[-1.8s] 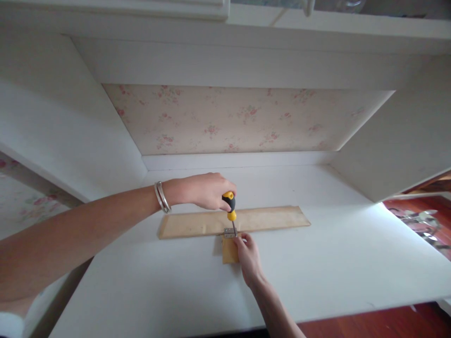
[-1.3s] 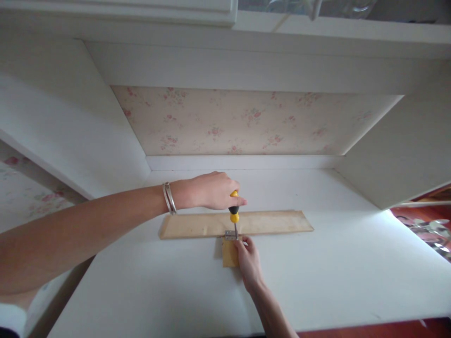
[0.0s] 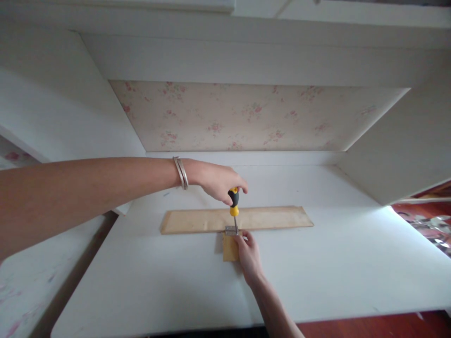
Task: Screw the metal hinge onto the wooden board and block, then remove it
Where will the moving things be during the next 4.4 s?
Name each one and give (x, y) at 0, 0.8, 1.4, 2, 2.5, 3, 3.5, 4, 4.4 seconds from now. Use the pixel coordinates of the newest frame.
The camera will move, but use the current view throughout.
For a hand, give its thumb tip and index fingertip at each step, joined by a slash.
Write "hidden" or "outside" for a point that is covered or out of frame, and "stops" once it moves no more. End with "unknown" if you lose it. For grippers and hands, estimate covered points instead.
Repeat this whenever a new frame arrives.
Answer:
left hand: (236, 204)/(243, 196) (240, 201)/(249, 197) (240, 201)/(237, 195) (235, 208)/(241, 201) (235, 201)/(237, 195) (239, 198)/(236, 190) (237, 208)/(241, 197) (235, 202)/(243, 194) (236, 208)/(247, 193)

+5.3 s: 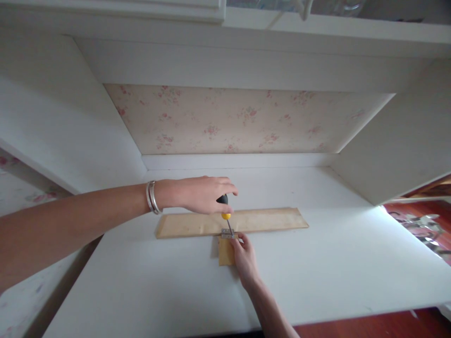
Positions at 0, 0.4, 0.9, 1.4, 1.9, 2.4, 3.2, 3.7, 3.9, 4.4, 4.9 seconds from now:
left hand: (232, 209)/(236, 198) (233, 208)/(234, 192) (230, 209)/(230, 200) (224, 214)/(236, 208) (225, 208)/(232, 205) (229, 202)/(224, 195) (230, 203)/(227, 195) (228, 209)/(229, 201) (230, 207)/(224, 200) (230, 205)/(224, 200) (227, 209)/(230, 202)

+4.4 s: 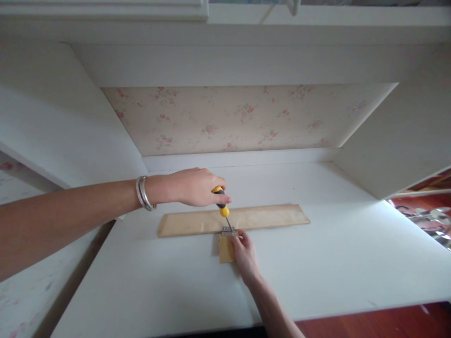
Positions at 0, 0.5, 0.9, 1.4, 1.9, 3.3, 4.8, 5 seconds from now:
left hand: (226, 202)/(221, 197) (223, 206)/(226, 199) (220, 202)/(223, 196) (221, 205)/(226, 197) (220, 202)/(223, 196) (226, 198)/(218, 196) (217, 207)/(220, 197) (223, 201)/(217, 195)

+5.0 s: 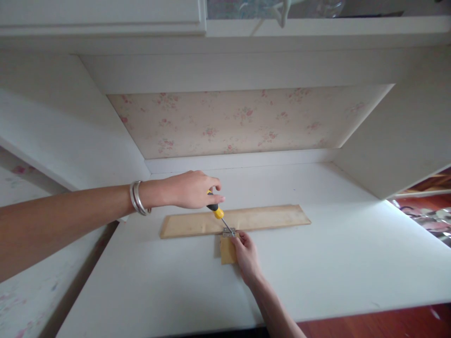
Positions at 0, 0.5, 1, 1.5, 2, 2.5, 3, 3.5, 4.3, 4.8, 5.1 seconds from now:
yellow and black screwdriver: (218, 211) (217, 212) (220, 210) (197, 203) (204, 226) (196, 222) (181, 226) (181, 218) (181, 197) (213, 208) (216, 206)
small metal screw: hidden hidden hidden (234, 234) (234, 234) (234, 233) hidden hidden hidden (176, 198) (176, 198)
left hand: (223, 201)/(217, 196) (218, 209)/(217, 199) (223, 195)/(216, 198) (200, 171)/(190, 186) (217, 194)/(211, 197) (232, 233)/(231, 235) (233, 222)/(228, 225) (179, 199)/(176, 202) (198, 177)/(199, 183) (215, 179)/(216, 188) (217, 178)/(218, 188)

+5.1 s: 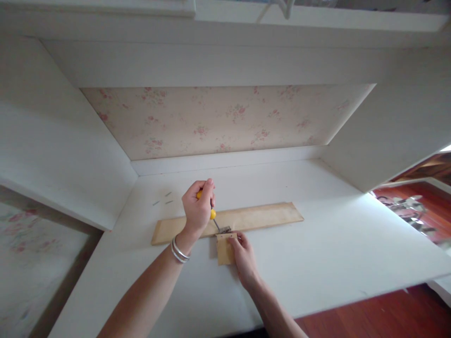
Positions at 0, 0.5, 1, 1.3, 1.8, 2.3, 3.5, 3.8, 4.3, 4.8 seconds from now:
yellow and black screwdriver: (211, 212) (214, 214) (210, 218) (211, 216) (208, 218) (204, 218) (209, 210) (212, 211) (218, 211) (218, 218)
left hand: (212, 182)/(213, 192) (218, 186)/(218, 196) (213, 191)/(213, 202) (213, 189)/(214, 201) (212, 190)/(212, 203) (206, 189)/(208, 200) (218, 190)/(219, 201) (221, 192)/(220, 205) (227, 209)/(225, 202) (225, 214)/(222, 200)
right hand: (230, 237)/(228, 235) (230, 246)/(229, 235) (232, 251)/(233, 237) (233, 236)/(233, 224) (225, 231)/(225, 226) (227, 234)/(223, 231) (236, 243)/(233, 245) (239, 239)/(237, 236) (238, 244)/(231, 231) (236, 246)/(231, 233)

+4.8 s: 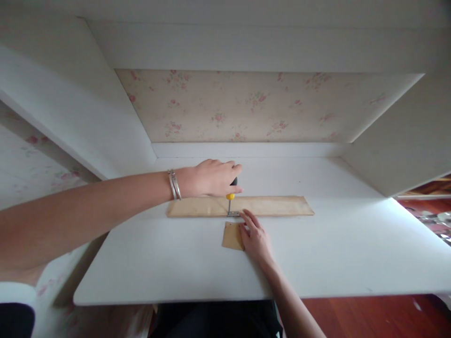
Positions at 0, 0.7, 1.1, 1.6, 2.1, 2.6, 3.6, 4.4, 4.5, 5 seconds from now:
left hand: (239, 190)/(236, 179) (239, 187)/(231, 182) (241, 184)/(236, 179) (242, 181)/(236, 177) (236, 187)/(237, 182) (236, 189)/(240, 186) (245, 187)/(239, 180) (246, 186)/(240, 180) (245, 189)/(243, 182) (240, 191)/(245, 187)

